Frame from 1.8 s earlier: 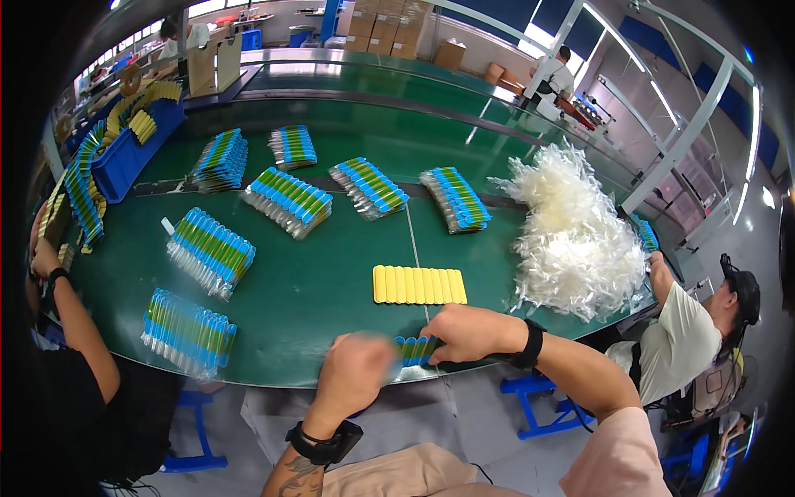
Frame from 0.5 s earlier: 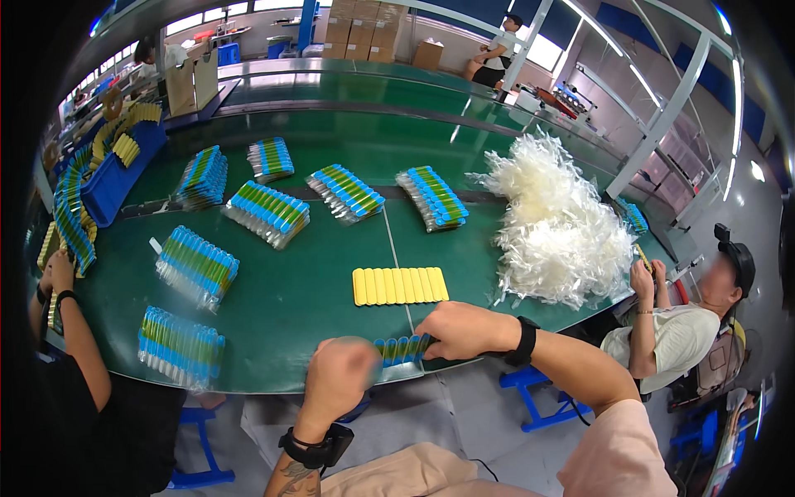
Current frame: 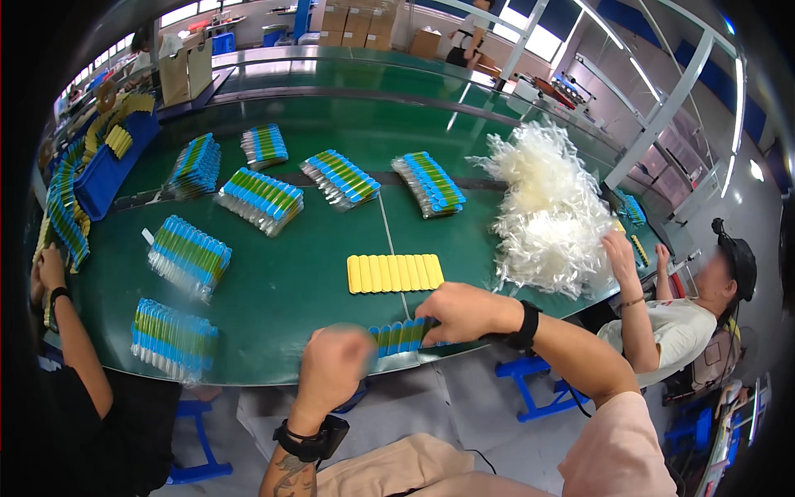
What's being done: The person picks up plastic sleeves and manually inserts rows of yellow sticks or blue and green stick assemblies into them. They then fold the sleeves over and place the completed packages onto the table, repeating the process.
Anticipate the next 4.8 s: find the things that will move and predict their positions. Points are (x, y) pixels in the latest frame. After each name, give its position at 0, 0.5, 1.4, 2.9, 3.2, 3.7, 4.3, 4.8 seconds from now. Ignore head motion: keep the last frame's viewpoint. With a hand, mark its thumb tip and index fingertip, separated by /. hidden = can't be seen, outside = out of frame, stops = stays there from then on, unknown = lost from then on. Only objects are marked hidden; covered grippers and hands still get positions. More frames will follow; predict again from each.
strip of blue, green and yellow sticks: (405, 337) (409, 342) (412, 342) (440, 440) (403, 330) (392, 275) stops
clear plastic film: hidden hidden hidden (420, 339) (420, 339) (420, 339) (374, 355) (373, 345)
left hand: (366, 346)/(361, 346) (367, 346)/(361, 347) (368, 332)/(366, 327) (396, 464)/(403, 449) (355, 336)/(353, 320) (359, 306)/(347, 250) (342, 330)/(339, 308) (338, 336)/(339, 320)
right hand: (429, 345)/(428, 329) (427, 351)/(433, 334) (415, 327)/(438, 329) (485, 415)/(472, 412) (450, 316)/(444, 303) (428, 301)/(424, 248) (391, 382)/(374, 340) (391, 345)/(395, 341)

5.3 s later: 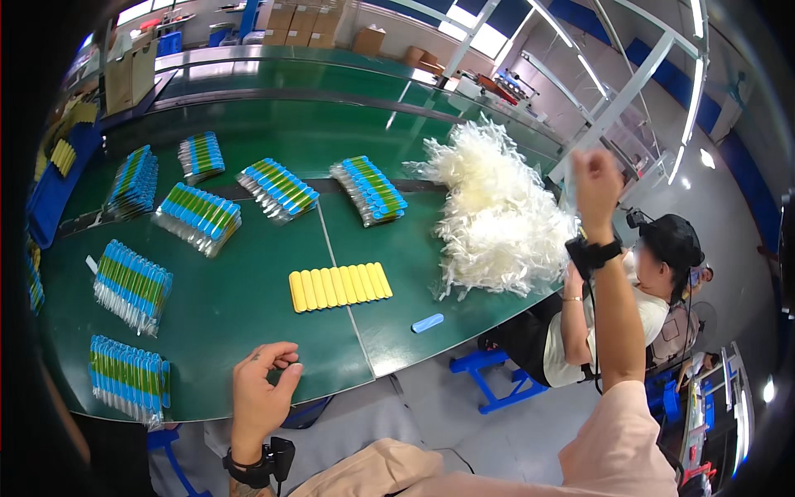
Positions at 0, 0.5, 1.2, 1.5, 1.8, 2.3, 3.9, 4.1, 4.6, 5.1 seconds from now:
strip of blue, green and yellow sticks: (371, 188) (371, 188) (371, 188) (380, 169) (374, 163) (364, 400) (370, 391) (370, 391) (370, 391) (351, 373)
clear plastic film: (574, 180) (444, 282) hidden hidden hidden hidden hidden hidden hidden hidden
small blue stick: (427, 323) (427, 323) (427, 323) (427, 323) (427, 323) hidden (379, 357) hidden hidden hidden
left hand: (295, 367)/(292, 348) (303, 366)/(298, 349) (295, 360)/(290, 349) (296, 359)/(291, 348) (294, 362)/(289, 350) (313, 413)/(314, 375) (287, 361)/(289, 348) (284, 356)/(285, 344) (287, 366)/(285, 351) (329, 386)/(320, 364)
right hand: (570, 160)/(575, 169) (431, 286)/(433, 273) (383, 197)/(405, 194) (391, 184)/(408, 181) (389, 151)/(390, 152) (404, 405)/(381, 382) (399, 359)/(404, 349) (345, 375)/(338, 367) (411, 354)/(416, 348) (367, 384)/(360, 352)

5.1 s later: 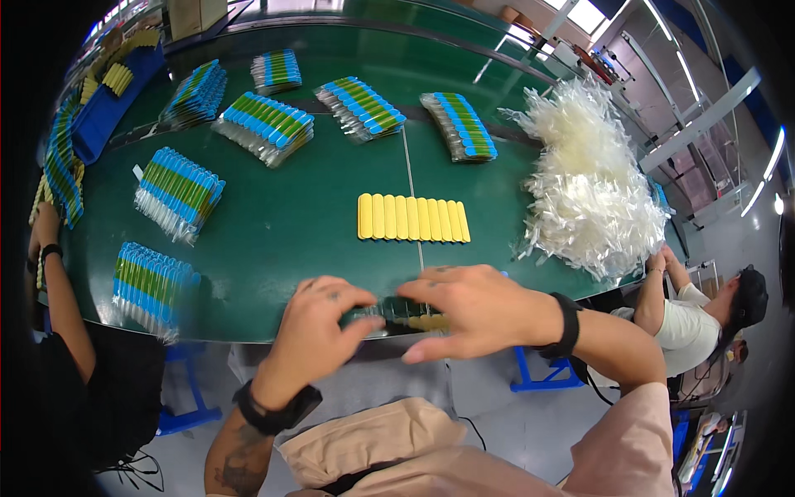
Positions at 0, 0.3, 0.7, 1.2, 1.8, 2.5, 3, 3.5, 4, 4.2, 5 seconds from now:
strip of blue, green and yellow sticks: (404, 318) (386, 302) (392, 309) (397, 302) (399, 311) (402, 307) (408, 302) (412, 298) (414, 306) (414, 304) (412, 300)
left hand: (375, 328)/(371, 302) (368, 301)/(360, 303) (368, 306)/(356, 311) (361, 302)/(353, 308) (364, 302)/(353, 308) (362, 304)/(352, 310) (365, 302)/(354, 307) (366, 303)/(355, 308) (366, 303)/(355, 308) (366, 298)/(362, 302) (367, 335)/(381, 295)
right hand: (418, 335)/(419, 296) (375, 310)/(383, 295) (379, 320)/(388, 304) (405, 317)/(402, 299) (408, 328)/(411, 306) (419, 323)/(423, 303) (429, 317)/(431, 296) (434, 313)/(434, 291) (439, 316)/(451, 298) (430, 306)/(452, 299) (439, 324)/(442, 288)

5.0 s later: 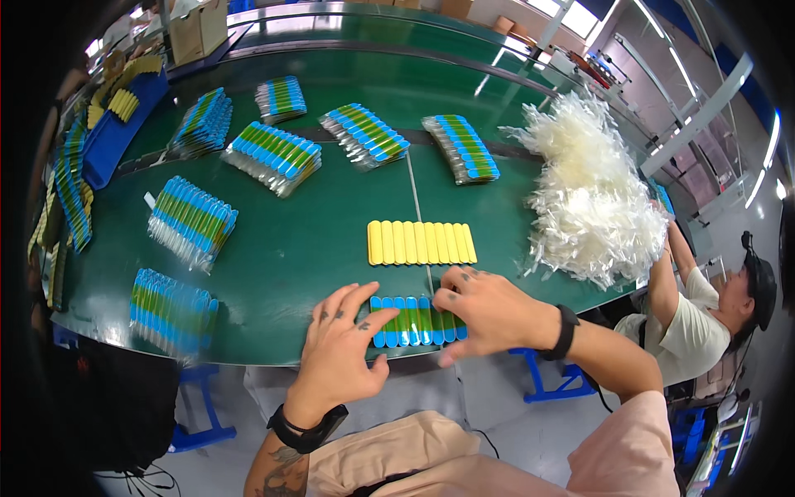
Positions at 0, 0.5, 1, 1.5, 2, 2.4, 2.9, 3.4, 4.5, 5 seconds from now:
strip of blue, green and yellow sticks: (420, 321) (429, 342) (457, 285) (417, 241) stops
clear plastic film: hidden hidden (419, 334) (419, 334) (419, 334) (377, 332) (647, 208) hidden hidden hidden
left hand: (379, 355)/(391, 317) (385, 360)/(386, 355) (367, 288)/(361, 287) (380, 239)/(369, 213) (369, 308)/(358, 241) (336, 304)/(340, 293) (334, 314)/(337, 305) (356, 323)/(355, 308) (188, 378)/(166, 362) (186, 371)/(158, 352)
right hand: (447, 342)/(448, 308) (486, 332)/(485, 328) (529, 291)/(542, 278) (449, 250)/(459, 214) (450, 325)/(443, 255) (389, 348)/(394, 326) (670, 173)/(660, 178) (575, 225)/(594, 216) (236, 319)/(210, 299) (216, 305)/(201, 299)

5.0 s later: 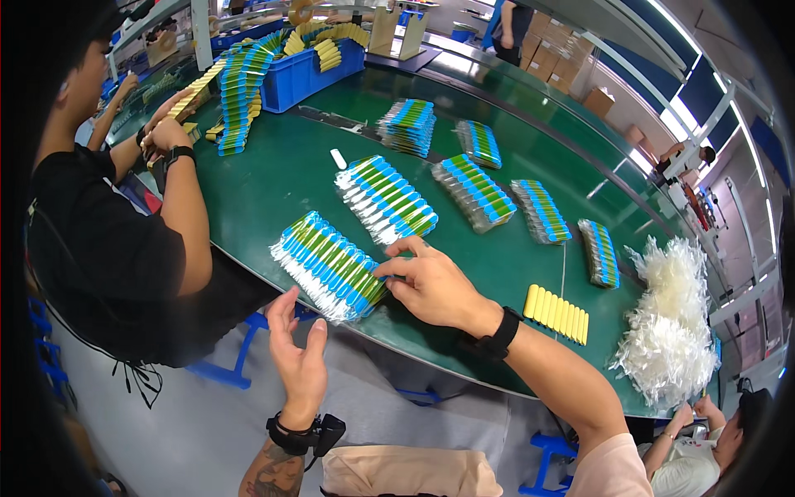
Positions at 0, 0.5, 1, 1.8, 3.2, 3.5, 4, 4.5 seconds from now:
strip of blue, green and yellow sticks: (333, 262) (333, 262) (336, 231) (318, 159) (533, 432) (541, 392) (533, 397) (529, 399)
small blue stick: (588, 380) (588, 380) (588, 380) (588, 380) (588, 380) (588, 380) (582, 380) (530, 369)
left hand: (316, 322)/(292, 290) (403, 373)/(399, 333) (412, 360)/(395, 304) (389, 293)/(353, 256) (490, 429)/(506, 425) (492, 381)/(518, 378) (474, 401)/(494, 390) (492, 338)/(497, 346)
right hand: (394, 286)/(378, 274) (387, 278)/(384, 269) (365, 233)/(372, 226) (350, 144)/(361, 146) (556, 438)/(556, 429) (579, 404)/(582, 398) (584, 389)/(589, 375) (539, 377)/(541, 365)

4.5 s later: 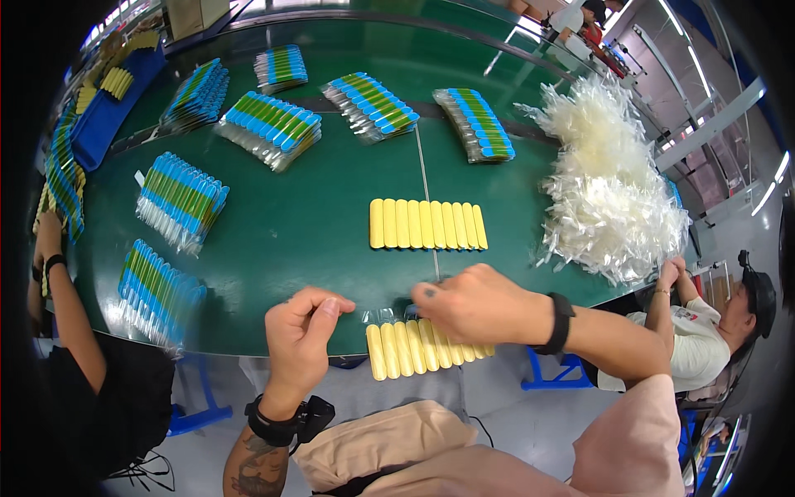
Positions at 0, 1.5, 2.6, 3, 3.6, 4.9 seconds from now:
strip of blue, green and yellow sticks: (429, 348) (391, 304) (397, 307) (400, 310) (399, 307) (423, 303)
left hand: (330, 300)/(346, 304) (376, 303)/(368, 307) stops
right hand: (431, 314)/(426, 299) (386, 317)/(389, 302) (415, 322)/(409, 302) (416, 327)/(414, 306) (419, 325)/(415, 301) (441, 319)/(460, 293)

